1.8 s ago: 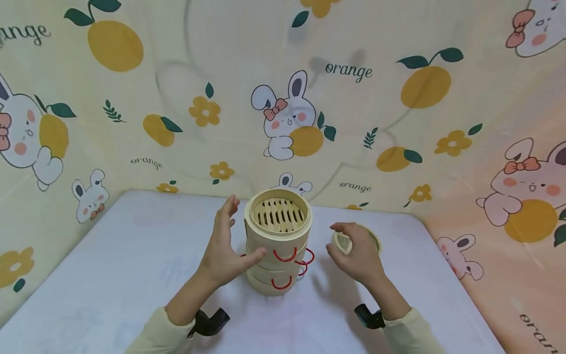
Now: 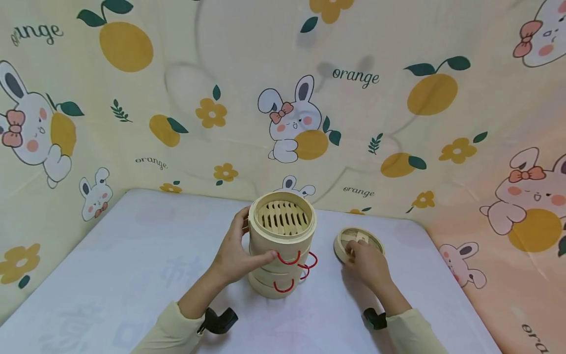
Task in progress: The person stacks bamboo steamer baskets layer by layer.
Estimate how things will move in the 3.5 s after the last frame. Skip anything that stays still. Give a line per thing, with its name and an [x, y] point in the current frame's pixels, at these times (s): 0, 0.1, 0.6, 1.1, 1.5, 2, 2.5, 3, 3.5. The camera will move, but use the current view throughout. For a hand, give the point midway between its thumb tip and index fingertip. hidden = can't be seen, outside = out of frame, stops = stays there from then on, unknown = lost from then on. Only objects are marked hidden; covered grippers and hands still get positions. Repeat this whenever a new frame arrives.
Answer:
round bamboo steamer lid: [359, 244] [358, 243] [348, 226] [346, 205] [341, 194] [311, 191] [287, 204] stops
right hand: [353, 256] [353, 255] [350, 239] [350, 219] [348, 212] [323, 216] [301, 230] [297, 231] [295, 234]

